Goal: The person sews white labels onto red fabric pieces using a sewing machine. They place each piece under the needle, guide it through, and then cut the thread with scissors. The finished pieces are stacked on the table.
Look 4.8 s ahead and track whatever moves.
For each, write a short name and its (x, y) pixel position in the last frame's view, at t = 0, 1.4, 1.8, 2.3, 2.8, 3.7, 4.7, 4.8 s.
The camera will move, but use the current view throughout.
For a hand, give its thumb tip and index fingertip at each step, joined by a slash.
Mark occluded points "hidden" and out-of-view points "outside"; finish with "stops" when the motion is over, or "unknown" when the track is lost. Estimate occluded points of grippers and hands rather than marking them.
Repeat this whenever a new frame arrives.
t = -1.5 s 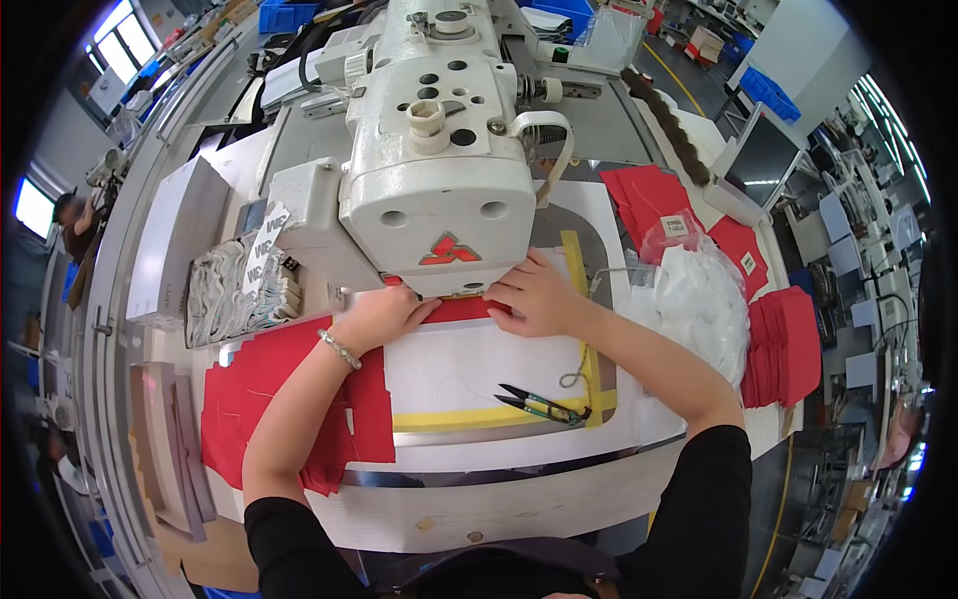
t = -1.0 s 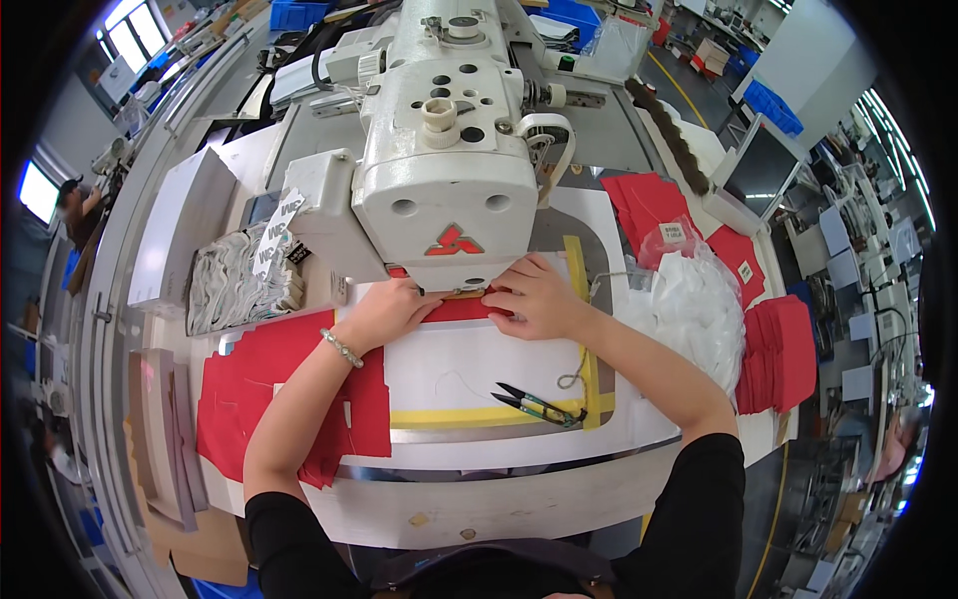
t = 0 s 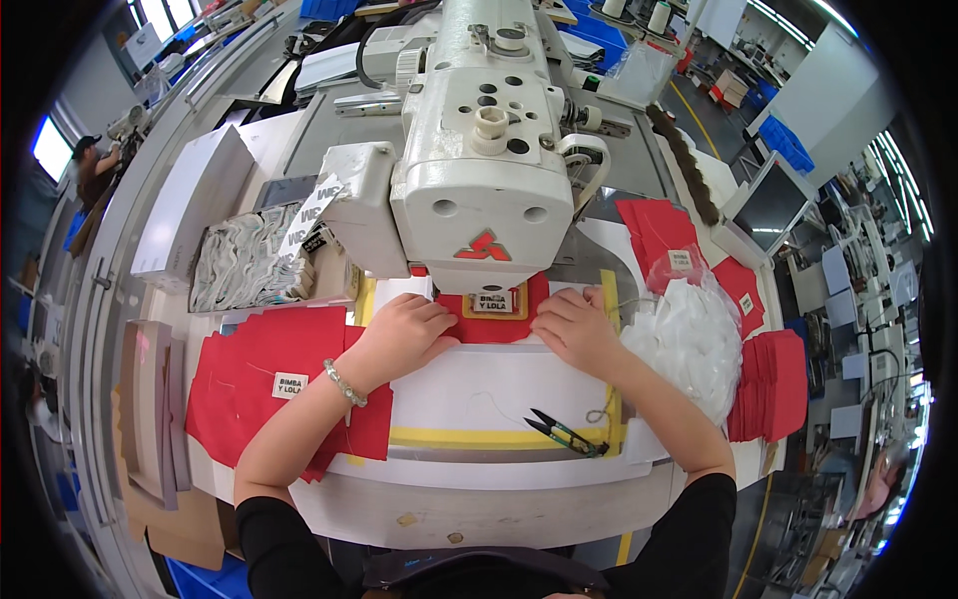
red fabric piece with white label: (493, 310) (482, 367) (428, 389) (422, 408) (423, 396) (274, 364) stops
green and black thread snips: (563, 434) (574, 434) (580, 373) (491, 356) (523, 352) (542, 397) (637, 395) (610, 360)
left hand: (446, 342)/(450, 324) (416, 424)/(436, 407) (415, 468)/(428, 458) (416, 491)/(429, 483) (364, 384)/(374, 372) (278, 407)/(271, 396) (615, 389)/(629, 377) (619, 415)/(630, 399)
right hand: (539, 332)/(541, 328) (580, 446)/(584, 433) (586, 379)/(579, 356) (507, 364)/(478, 348) (518, 363)/(514, 336) outside unknown

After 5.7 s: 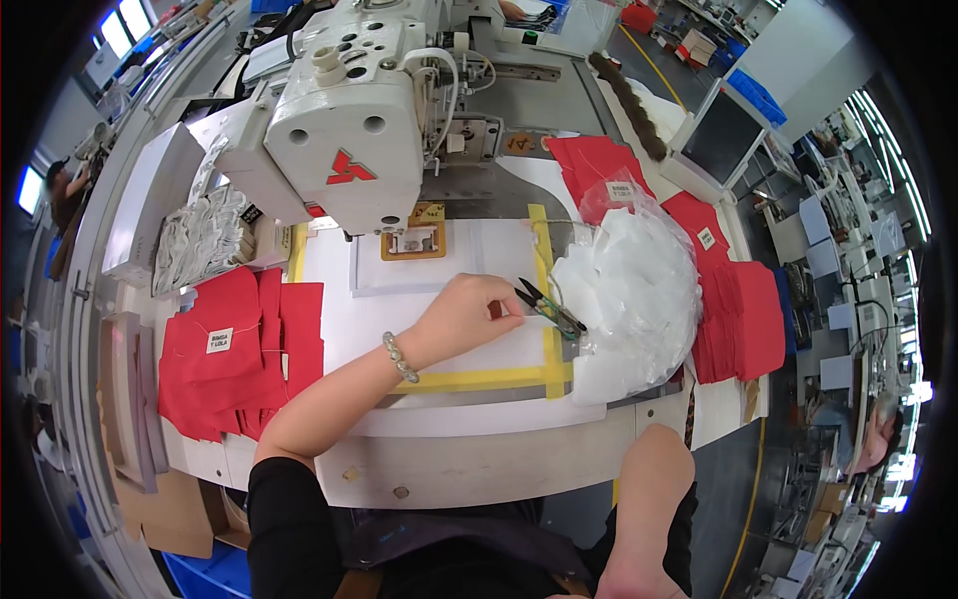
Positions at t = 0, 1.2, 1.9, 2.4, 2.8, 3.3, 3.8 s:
small white backing piece: (516, 307) (422, 249) (415, 243) stops
stack of red fabric pieces: (756, 317) (756, 317) (756, 317) (756, 317) (756, 317) (760, 318) (773, 300)
left hand: (517, 321)/(508, 317) (421, 334)/(434, 284) (440, 318)/(433, 261) (448, 319)/(444, 250) (413, 358)/(433, 301) (436, 382)/(466, 334) (470, 404)/(489, 340)
right hand: outside (460, 306)/(445, 279) (449, 313)/(445, 275) (455, 326)/(449, 283) (727, 333)/(757, 310) (738, 356)/(760, 343) (781, 334)/(790, 327)

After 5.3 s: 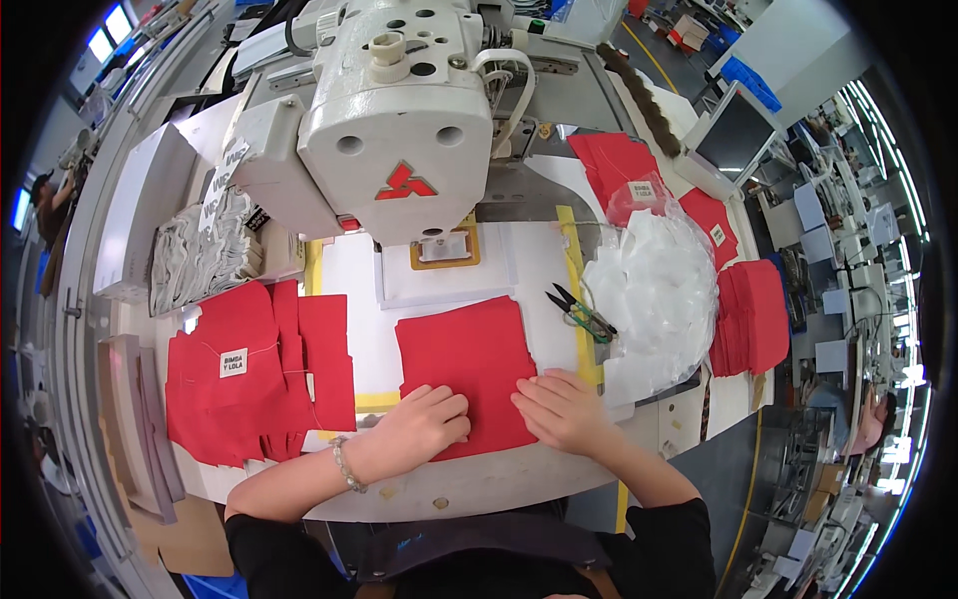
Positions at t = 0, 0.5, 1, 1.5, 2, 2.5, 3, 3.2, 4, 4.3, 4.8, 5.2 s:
red fabric piece: (469, 370) (469, 373) (469, 375) (470, 375) (519, 329) (523, 268) (447, 260) (448, 262) (452, 272) stops
left hand: (459, 444)/(457, 433) (460, 466)/(462, 441) (459, 453)/(451, 440) (444, 441)/(453, 429) (452, 391)/(471, 378) (447, 319)/(461, 306) (390, 305)/(401, 284) (398, 310)/(399, 287) (397, 320)/(389, 308) (394, 319)/(392, 301) (395, 317)/(391, 300) (395, 318)/(389, 308)
right hand: (526, 413)/(518, 398) (529, 447)/(528, 412) (519, 449)/(519, 421) (538, 351)/(500, 372) (562, 351)/(559, 296) (561, 290)/(566, 227) (507, 282)/(495, 264) (507, 289)/(498, 278) (519, 297)/(506, 281) stops

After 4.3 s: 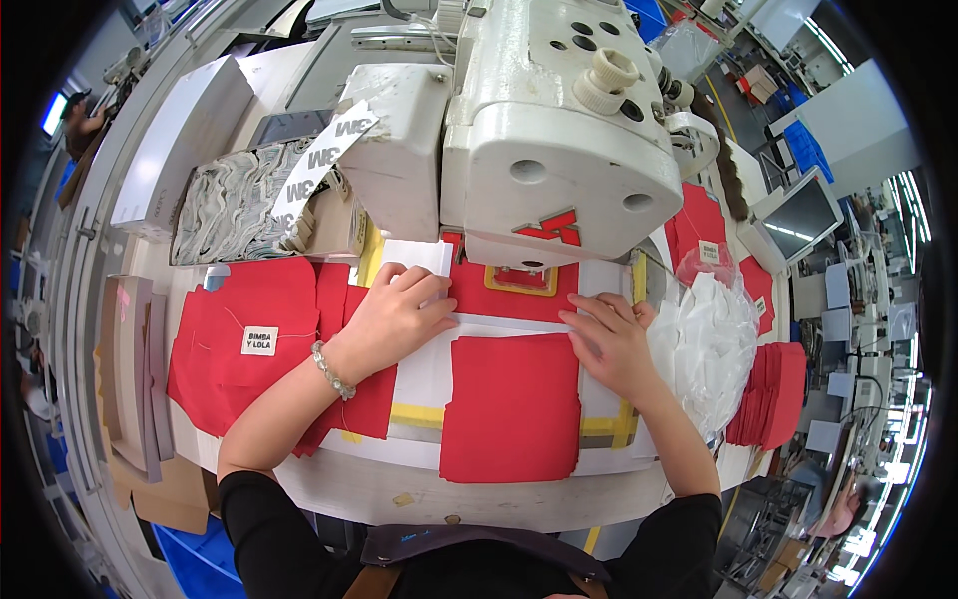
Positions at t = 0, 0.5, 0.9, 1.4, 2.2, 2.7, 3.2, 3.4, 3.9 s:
bunch of white brand labels: hidden hidden hidden hidden hidden (326, 169) (310, 178) (338, 271) (399, 305)
left hand: (447, 326)/(449, 307) (448, 325)/(448, 306) (447, 325)/(445, 314) (446, 324)/(445, 310) (438, 320)/(435, 309) (322, 174)/(330, 145) (303, 174)/(317, 165) (341, 249)/(354, 248) (393, 292)/(401, 288)
right hand: (576, 337)/(568, 319) (577, 335)/(568, 315) (578, 336)/(568, 321) (582, 339)/(568, 325) (579, 351)/(562, 322) (578, 351)/(563, 321) (577, 349)/(564, 324) (568, 350)/(555, 328) (527, 371)/(511, 351)

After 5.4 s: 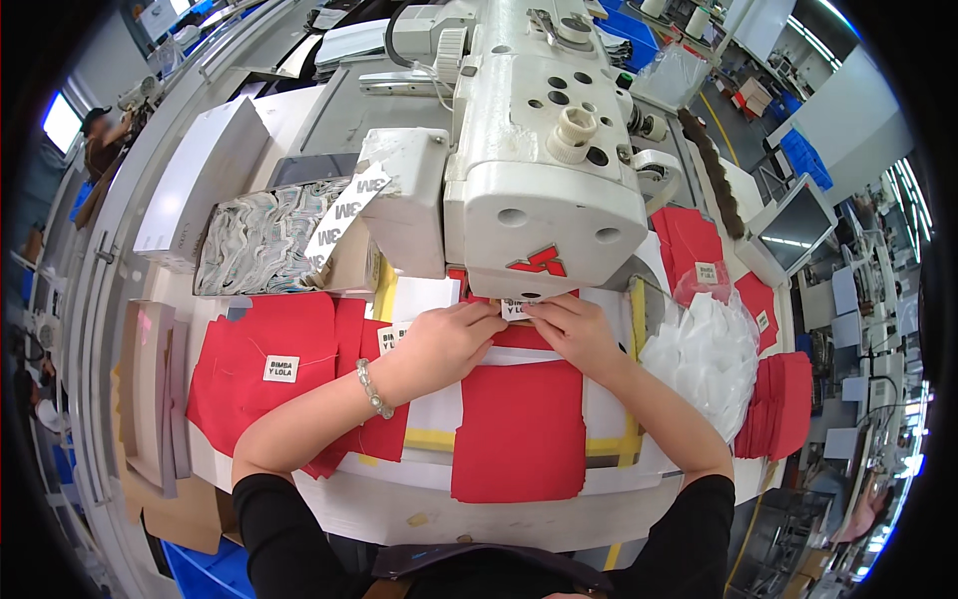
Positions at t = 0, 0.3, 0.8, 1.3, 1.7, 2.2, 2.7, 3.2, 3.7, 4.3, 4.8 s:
red fabric piece: (519, 323) (519, 323) (519, 323) (519, 323) (519, 323) (519, 323) (516, 309) (512, 310) (489, 317) (500, 320) (500, 320)
white BIMBA Y LOLA label: (518, 308) (516, 310) (515, 309) (515, 310) (517, 308) (514, 310) (508, 308) (503, 306) (497, 304) (498, 307) (502, 310)
left hand: (485, 348)/(499, 325) (491, 358)/(509, 323) (507, 366)/(518, 319) (489, 352)/(476, 295) (492, 349)/(474, 291) (488, 350)/(475, 290) (471, 326)/(455, 288) (479, 325)/(443, 302) (453, 324)/(441, 297) (458, 321)/(485, 309) (477, 321)/(495, 313)
right hand: (535, 321)/(529, 311) (539, 324)/(531, 309) (536, 336)/(529, 314) (541, 341)/(526, 314) (541, 340)/(525, 313) (539, 342)/(525, 319) (534, 322)/(523, 298) (548, 334)/(533, 307) (537, 345)/(521, 323) (538, 331)/(529, 317) (528, 332)/(517, 316)

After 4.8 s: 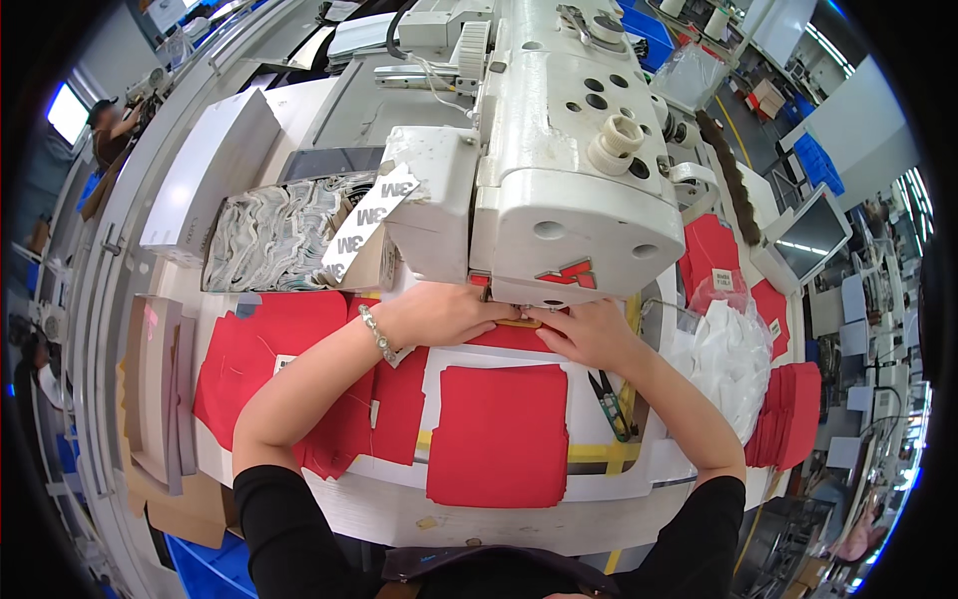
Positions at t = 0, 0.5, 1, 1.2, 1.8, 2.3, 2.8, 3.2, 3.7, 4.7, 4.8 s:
green and black thread snips: (612, 407) (612, 407) (617, 418) (614, 393) (622, 405) (632, 405) (653, 416) (653, 416) (653, 416) (642, 413) (642, 416)
red fabric piece: (510, 329) (510, 329) (510, 329) (510, 329) (510, 329) (510, 329) (519, 311) (540, 321) (541, 321) (536, 359) (537, 359)
white BIMBA Y LOLA label: (519, 313) (522, 312) (521, 311) (520, 310) (519, 303) (525, 305) (531, 307) (536, 309) (536, 309) (533, 374) (534, 374)
left hand: (494, 323)/(512, 315) (490, 326)/(515, 313) (491, 323)/(518, 313) (488, 324)/(515, 313) (478, 314)/(503, 302) (464, 306)/(485, 287) (448, 317)/(457, 295) (457, 335)/(477, 320) (480, 349)/(487, 332) (472, 413)/(493, 397) (471, 412)/(495, 397)
right hand: (544, 335)/(533, 318) (549, 342)/(540, 319) (587, 382)/(585, 362) (593, 395)/(594, 382) (609, 406)/(615, 400) (610, 400)/(615, 391) (572, 346)/(569, 334) (591, 356)/(585, 347) (587, 342)/(590, 342) (629, 411)/(647, 396) (626, 419)/(642, 403)

